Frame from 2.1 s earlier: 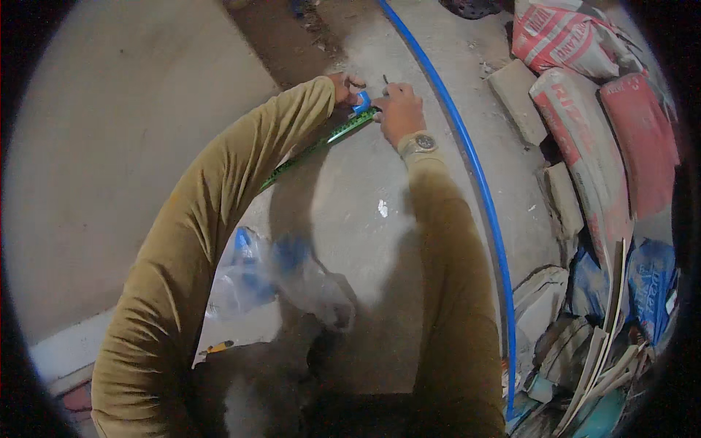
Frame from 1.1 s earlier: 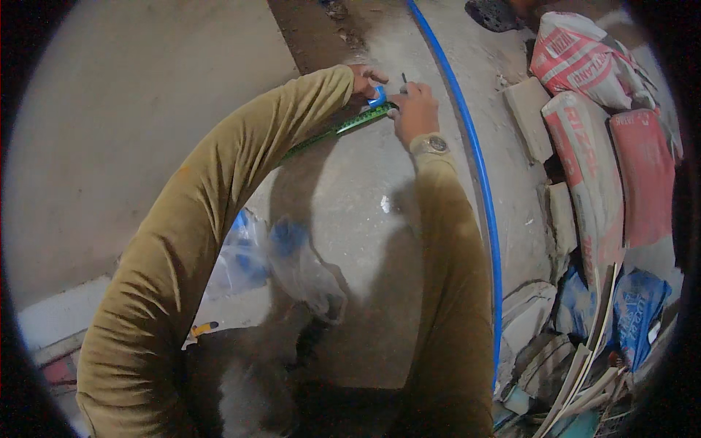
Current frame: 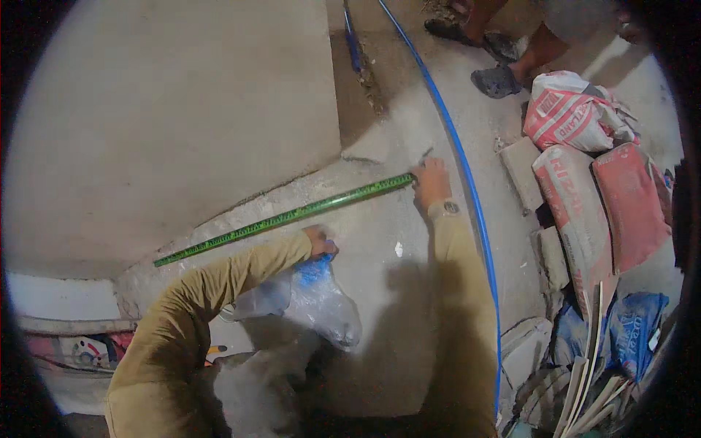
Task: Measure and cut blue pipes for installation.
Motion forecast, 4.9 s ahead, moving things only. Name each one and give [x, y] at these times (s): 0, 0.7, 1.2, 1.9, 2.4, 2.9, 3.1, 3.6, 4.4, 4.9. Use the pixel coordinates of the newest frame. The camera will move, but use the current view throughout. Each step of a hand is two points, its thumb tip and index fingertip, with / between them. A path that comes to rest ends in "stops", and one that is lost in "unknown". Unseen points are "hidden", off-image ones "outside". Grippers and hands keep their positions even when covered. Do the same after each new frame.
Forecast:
green tape measure: [323, 205] [386, 317] [477, 363] [468, 393] [485, 351] [448, 292] [446, 253] [445, 306] [476, 350] [477, 347]
long blue pipe: [473, 192] [473, 192] [473, 192] [473, 192] [473, 192] [454, 288] [464, 301] [460, 344] [468, 310] [466, 294]
left hand: [335, 250]/[334, 244] [270, 257]/[277, 262] [503, 297]/[490, 298] [436, 312]/[439, 309] [448, 148]/[448, 143] [439, 171]/[441, 167] [446, 167]/[443, 166] [445, 175]/[446, 173] [462, 220]/[456, 208] [466, 222]/[461, 221]
right hand: [424, 181]/[416, 171] [481, 356]/[485, 340] [455, 406]/[469, 396] [471, 432]/[471, 434] outside [489, 422]/[494, 426] [478, 345]/[482, 339] [470, 412]/[475, 408] outside outside

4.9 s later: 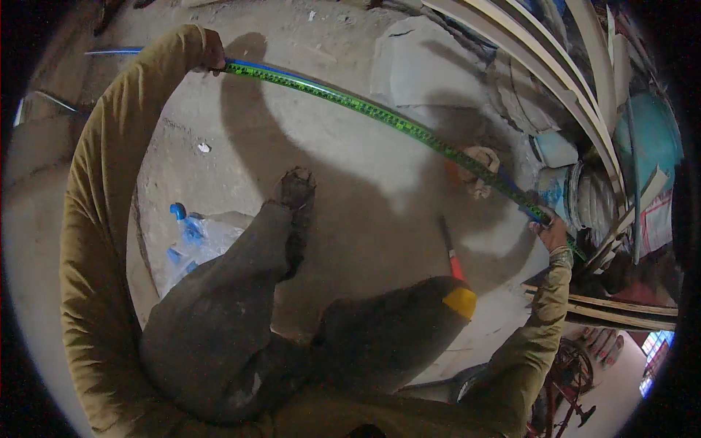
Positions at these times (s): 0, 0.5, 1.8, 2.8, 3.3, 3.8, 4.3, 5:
green tape measure: [372, 111] [368, 106] [327, 170] hidden hidden hidden hidden hidden
long blue pipe: [323, 87] [338, 85] [355, 106] [432, 131] [446, 137] [470, 148] [446, 126] [456, 127]
red-handled hand saw: [452, 255] [452, 255] hidden hidden hidden [460, 244] [516, 300] [500, 218]
left hand: [217, 67]/[214, 72] [220, 59]/[218, 61] [274, 132]/[288, 126] [421, 123]/[413, 113] [424, 129]/[416, 122] [469, 151]/[449, 133] [492, 168]/[480, 145] [463, 118]/[449, 96]
right hand: [547, 211]/[541, 208] [450, 137]/[451, 127] [399, 127]/[408, 134] [451, 143]/[462, 144] [473, 141]/[481, 144] [460, 266]/[470, 261] [489, 326]/[484, 323] [462, 229]/[496, 211]

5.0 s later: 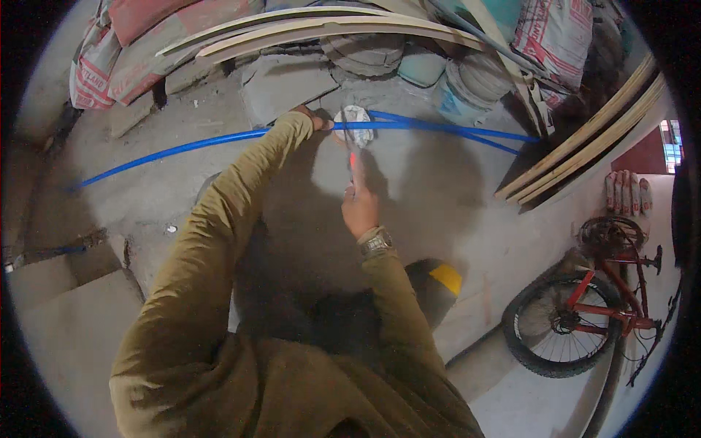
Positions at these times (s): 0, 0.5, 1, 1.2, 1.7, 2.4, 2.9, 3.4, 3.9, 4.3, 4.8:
long blue pipe: [326, 126] [316, 130] [316, 129] [314, 133] [326, 128] [324, 131] [318, 128] [311, 131] [314, 126] [303, 123] [310, 123]
red-handled hand saw: [353, 157] [348, 143] [351, 137] [345, 165] [361, 139] [356, 149] [351, 137] [349, 174] [348, 144] [341, 155] [347, 148]
left hand: [325, 117]/[310, 109] [336, 132]/[324, 129] [342, 137]/[339, 127] [334, 140]/[329, 132] [346, 139]/[343, 130] [343, 141]/[338, 133] [339, 138]/[334, 129] [331, 142]/[326, 135] [338, 136]/[335, 127] [324, 132]/[324, 125] [333, 132]/[331, 126]
right hand: [349, 187]/[361, 157] [349, 189]/[350, 163] [348, 157]/[352, 126] [343, 193]/[348, 158] [351, 170]/[357, 141] [351, 177]/[357, 148] [344, 170]/[353, 140] [342, 200]/[357, 171] [343, 171]/[354, 140] [336, 180]/[345, 147] [335, 170]/[350, 138]

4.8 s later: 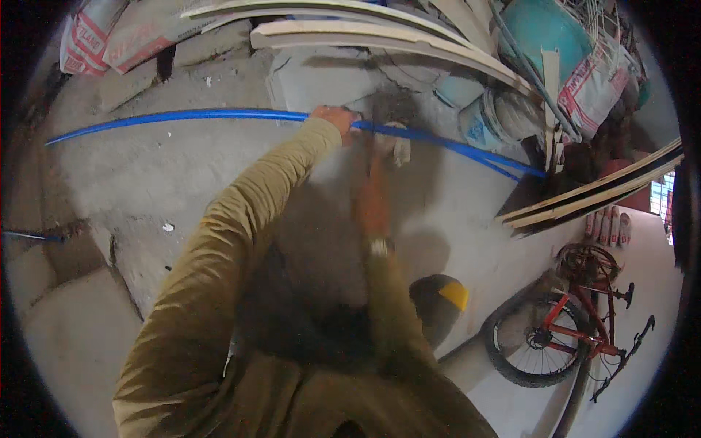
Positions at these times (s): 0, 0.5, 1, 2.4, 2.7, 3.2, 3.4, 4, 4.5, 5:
long blue pipe: [329, 120] [334, 117] [328, 117] [341, 120] [344, 113] [335, 117] [338, 115] [337, 111] [321, 106] [179, 115]
red-handled hand saw: [373, 159] [380, 140] [369, 163] [382, 156] [383, 143] [373, 167] [382, 149] [383, 138] [374, 159] [378, 195]
left hand: [355, 135]/[351, 126] [358, 135]/[360, 121] [353, 132]/[349, 121] [361, 133]/[361, 124] [363, 130]/[364, 124] [357, 132]/[360, 122] [360, 131]/[360, 121] [364, 134]/[361, 120] [359, 127]/[359, 119] [329, 129]/[336, 126]
right hand: [357, 181]/[379, 149] [372, 168]/[381, 139] [362, 190]/[373, 159] [368, 171]/[384, 141] [369, 178]/[385, 146] [368, 193]/[381, 155] [374, 173]/[384, 138] [376, 171]/[382, 142] [364, 186]/[380, 163] [380, 215]/[385, 200]

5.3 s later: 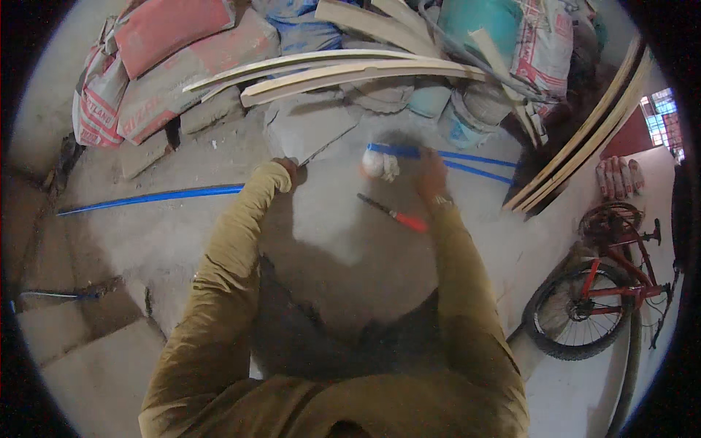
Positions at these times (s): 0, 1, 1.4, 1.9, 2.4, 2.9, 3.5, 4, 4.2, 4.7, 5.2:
long blue pipe: [170, 195] [129, 209] stops
shorter blue pipe section: [438, 154] hidden [71, 248] [104, 238] [87, 224] [119, 196] [68, 197] hidden hidden outside [218, 381]
red-handled hand saw: [398, 216] [380, 208] [385, 204] [423, 164] [365, 120] [386, 150] hidden hidden hidden [212, 211] [195, 223]
right hand: [414, 170]/[421, 153] [379, 222]/[385, 209] [389, 180]/[387, 169] [326, 170]/[292, 152] [259, 168]/[237, 155] [273, 152]/[272, 150] [292, 111]/[300, 121] [248, 135]/[260, 137] [235, 123]/[240, 117] [191, 230]/[191, 225] [134, 255]/[147, 254]

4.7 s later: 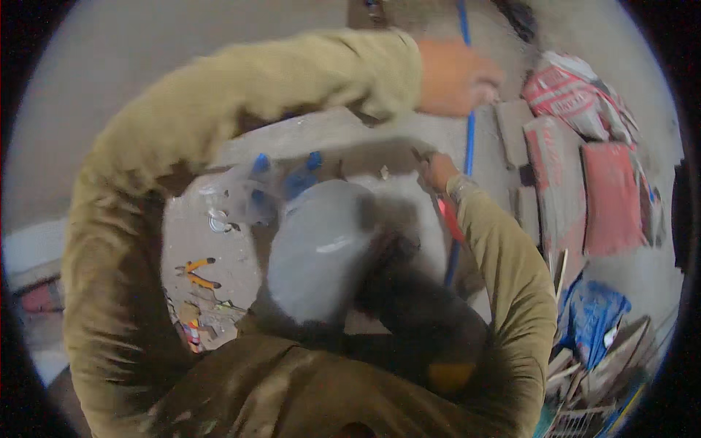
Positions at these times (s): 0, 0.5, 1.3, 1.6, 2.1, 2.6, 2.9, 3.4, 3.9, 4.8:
blue elbow fitting: [314, 160] [314, 160] [314, 160] [314, 160] [314, 160] [314, 160] [313, 159] [403, 130] [392, 100] [336, 120]
shorter blue pipe section: [194, 155] [257, 167] [226, 155] [223, 148] [248, 140] [235, 127] [232, 135] [232, 140] [234, 135] [231, 143]
red-handled hand saw: [445, 208] [435, 188] stops
left hand: [488, 95]/[498, 76] [416, 158]/[430, 138] [234, 165]/[231, 158] [231, 156]/[231, 143] [225, 159]/[224, 142] [227, 145]/[227, 126] [219, 148]/[225, 133] [209, 161]/[208, 142] [215, 161]/[213, 143] [211, 161]/[214, 144]
right hand: [423, 170]/[425, 168] [410, 105]/[405, 116] [372, 109]/[359, 95] [379, 97]/[368, 94] [380, 101]/[372, 100] [358, 133]/[347, 119] [323, 161]/[312, 150] [430, 98]/[409, 117] [414, 81]/[398, 80] [350, 112]/[341, 100]

